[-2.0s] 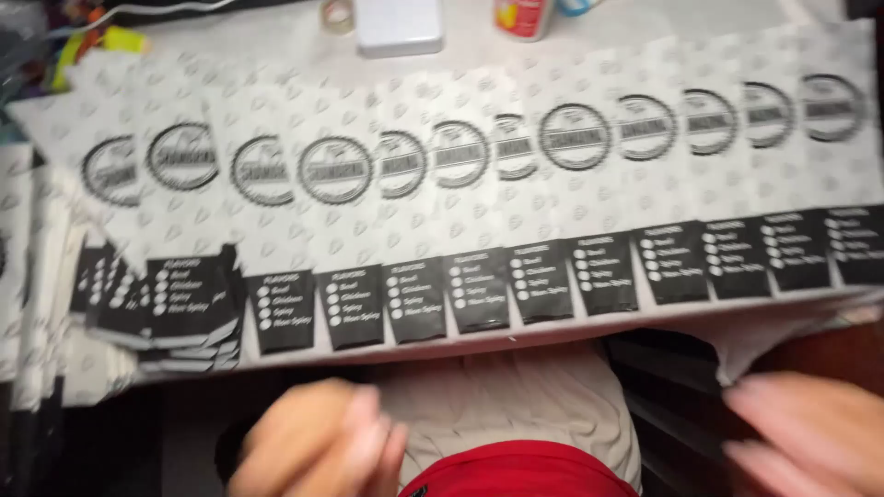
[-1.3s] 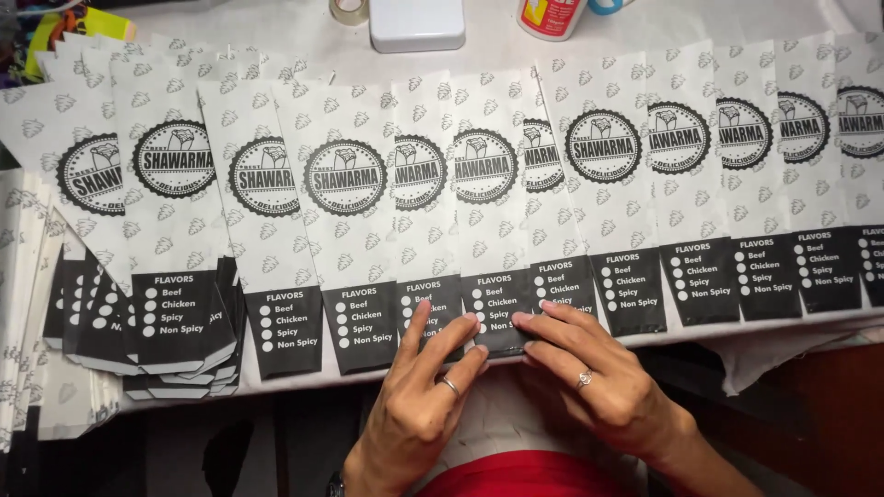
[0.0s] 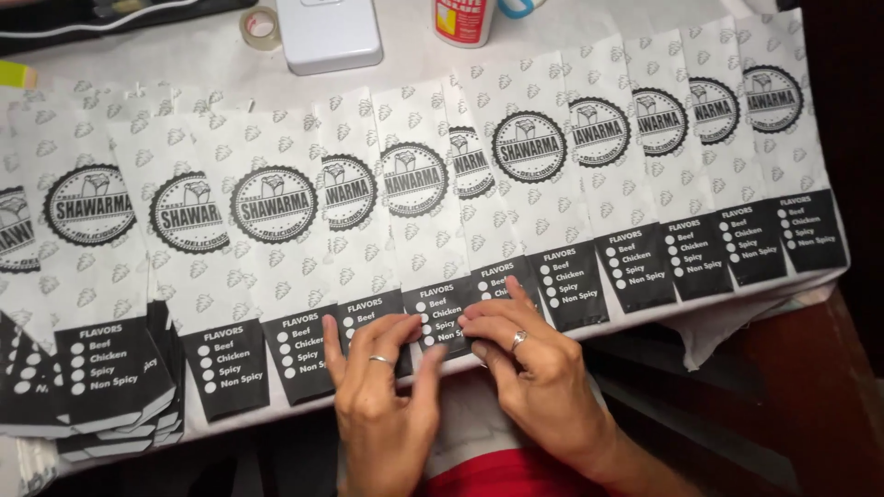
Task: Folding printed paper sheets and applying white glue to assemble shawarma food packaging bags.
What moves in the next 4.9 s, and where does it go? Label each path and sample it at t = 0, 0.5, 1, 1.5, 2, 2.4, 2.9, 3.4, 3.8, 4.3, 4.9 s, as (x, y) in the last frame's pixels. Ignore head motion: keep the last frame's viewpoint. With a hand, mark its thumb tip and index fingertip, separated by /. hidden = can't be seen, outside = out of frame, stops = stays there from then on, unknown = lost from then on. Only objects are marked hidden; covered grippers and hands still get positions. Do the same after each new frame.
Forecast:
left hand: (438, 344)/(422, 323) (408, 363)/(430, 342) (488, 370)/(502, 349) (495, 361)/(496, 351) (496, 340)/(491, 349) (488, 342)/(489, 341) (501, 331)/(493, 322) (541, 386)/(564, 345) (562, 349)/(569, 333) (568, 323)/(559, 332) (555, 326)/(569, 305)
right hand: (476, 336)/(465, 332) (523, 345)/(514, 320) (544, 354)/(540, 337) (563, 349)/(545, 334) (537, 328)/(554, 346) (540, 322)/(536, 319) (546, 325)/(541, 318) (618, 326)/(620, 305) (613, 330)/(615, 320) (610, 314)/(624, 331) (620, 299)/(616, 296)

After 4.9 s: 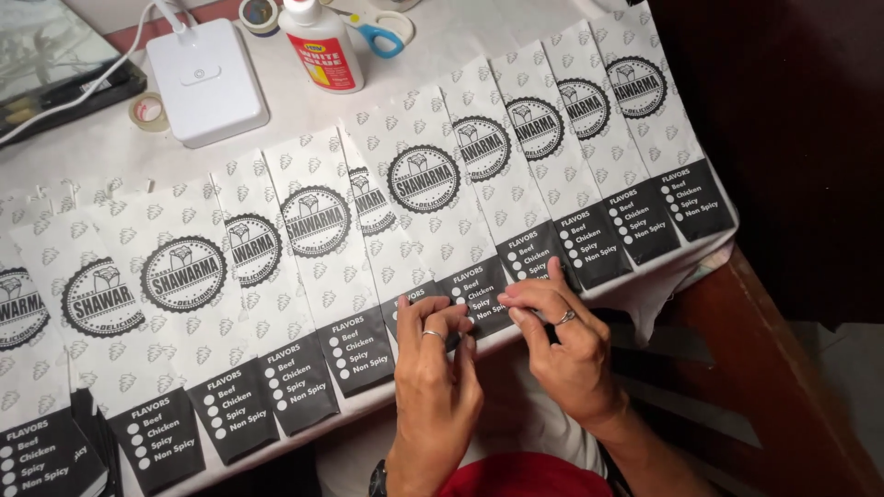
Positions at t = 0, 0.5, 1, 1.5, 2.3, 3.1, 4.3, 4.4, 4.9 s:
left hand: (459, 338)/(466, 316) (463, 337)/(473, 312) (534, 327)/(548, 298) (539, 329)/(536, 312) (534, 303)/(533, 301) (526, 307)/(530, 296) (578, 285)/(594, 286) (585, 278)/(590, 288) (587, 279)/(588, 269)
right hand: (515, 301)/(508, 300) (524, 310)/(514, 303) (580, 305)/(573, 282) (578, 303)/(578, 301) (547, 295)/(577, 275) (582, 280)/(575, 274) (637, 267)/(631, 268) (635, 264)/(637, 268) (619, 260)/(636, 248)

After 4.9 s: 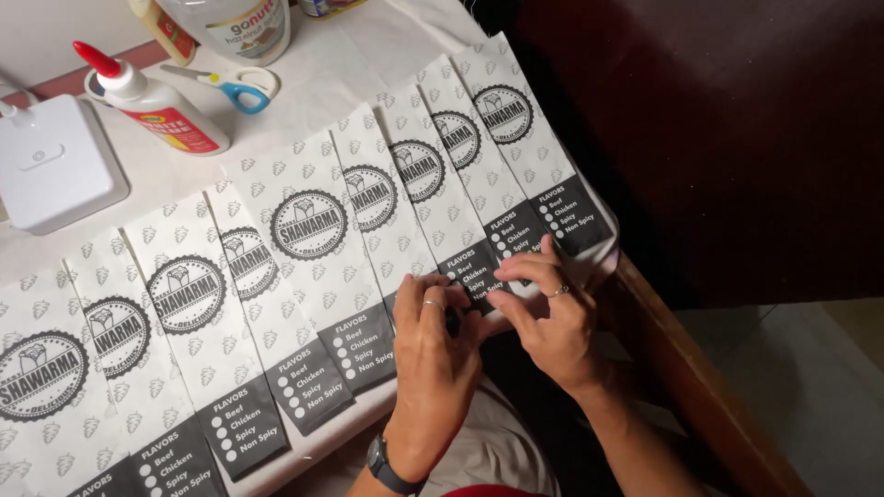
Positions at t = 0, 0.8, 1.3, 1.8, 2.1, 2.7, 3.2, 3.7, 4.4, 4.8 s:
left hand: (463, 313)/(460, 304) (504, 304)/(523, 272) (512, 292)/(518, 289) (520, 282)/(511, 288) (535, 298)/(526, 283) (543, 285)/(543, 256) (543, 291)/(544, 257) (541, 291)/(545, 263) stops
right hand: (492, 289)/(501, 277) (560, 263)/(548, 248) (552, 275)/(555, 273) (542, 262)/(549, 264) (539, 255)/(544, 252) stops

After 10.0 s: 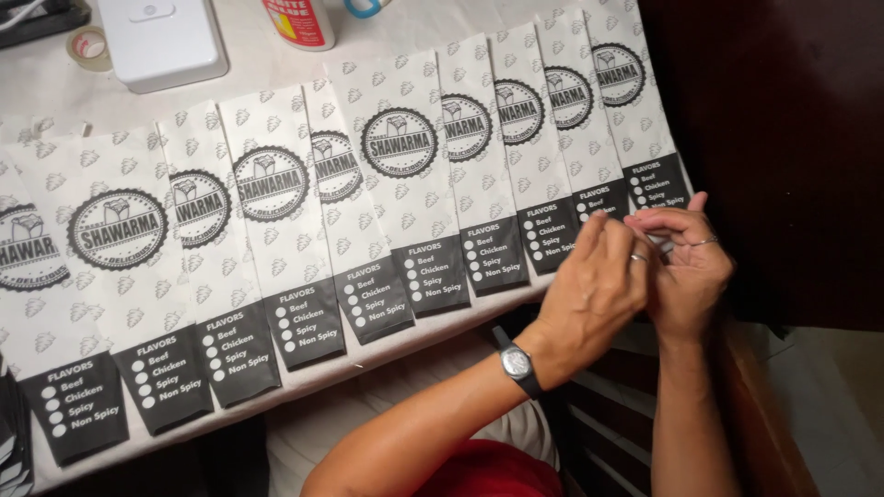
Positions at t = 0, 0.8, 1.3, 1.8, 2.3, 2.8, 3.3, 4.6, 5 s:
left hand: (620, 254)/(638, 223) (632, 263)/(637, 232) (631, 259)/(636, 228) (623, 260)/(625, 247) (632, 259)/(629, 246) (632, 263)/(629, 249) (628, 265)/(628, 258) (629, 260)/(631, 248) (625, 262)/(629, 247)
right hand: (633, 227)/(641, 225) (644, 232)/(650, 225) (638, 249)/(645, 235) (667, 240)/(676, 226) (665, 210)/(701, 222) (677, 213)/(685, 199) (659, 221)/(669, 204) stops

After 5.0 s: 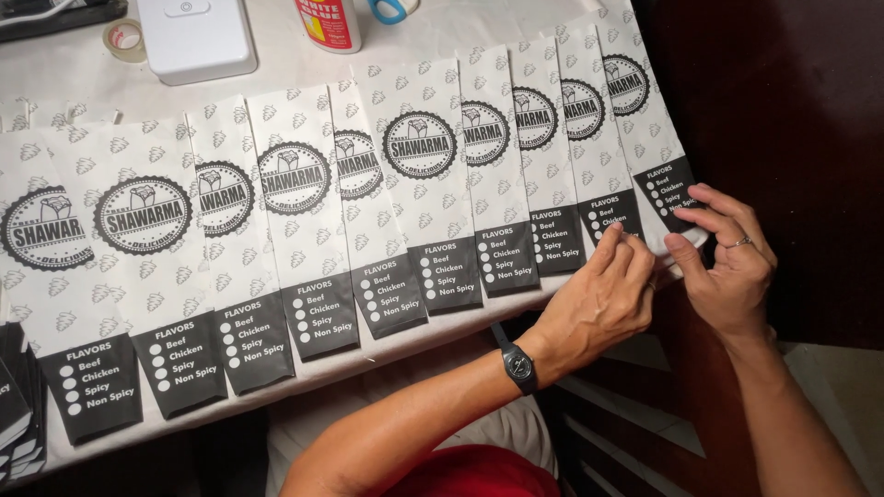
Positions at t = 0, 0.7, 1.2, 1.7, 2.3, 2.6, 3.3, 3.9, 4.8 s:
left hand: (636, 269)/(639, 256) (632, 271)/(639, 256) (648, 271)/(644, 263) (662, 273)/(651, 250) (665, 276)/(652, 253) (655, 275)/(652, 257) stops

